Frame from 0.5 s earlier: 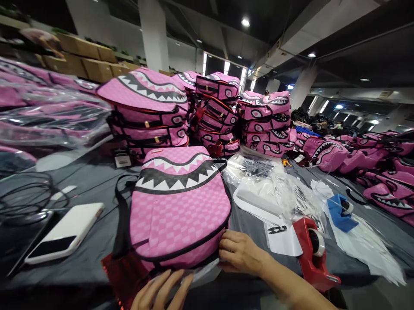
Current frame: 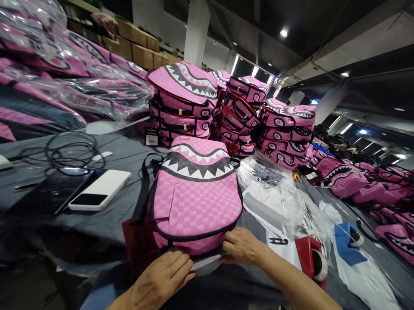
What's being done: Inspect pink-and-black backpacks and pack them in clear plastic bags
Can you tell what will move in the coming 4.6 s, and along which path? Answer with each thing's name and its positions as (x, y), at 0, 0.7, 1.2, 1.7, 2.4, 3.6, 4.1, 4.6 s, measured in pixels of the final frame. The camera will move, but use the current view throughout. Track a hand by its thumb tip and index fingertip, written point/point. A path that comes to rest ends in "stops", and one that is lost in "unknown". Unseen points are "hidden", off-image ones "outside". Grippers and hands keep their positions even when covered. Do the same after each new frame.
pink shark-mouth backpack: (196, 195) (192, 179) (190, 190) (192, 192) (191, 190) (189, 193) (188, 190) (186, 193)
white tissue wrapping strip: (207, 263) (195, 234) (194, 250) (198, 254) (199, 255) (189, 267) (208, 254) (211, 250)
left hand: (191, 264)/(194, 264) (174, 228)/(183, 233) (171, 245)/(177, 251) (174, 262)/(180, 255) (180, 261)/(182, 273) (180, 285)/(189, 284) (193, 267)/(185, 277) unknown
right hand: (214, 262)/(224, 251) (212, 235)/(214, 234) (214, 243)/(210, 247) (216, 250)/(210, 244) (209, 248)/(213, 244) (221, 257)/(218, 259) (224, 235)/(223, 242) (228, 223)/(223, 232)

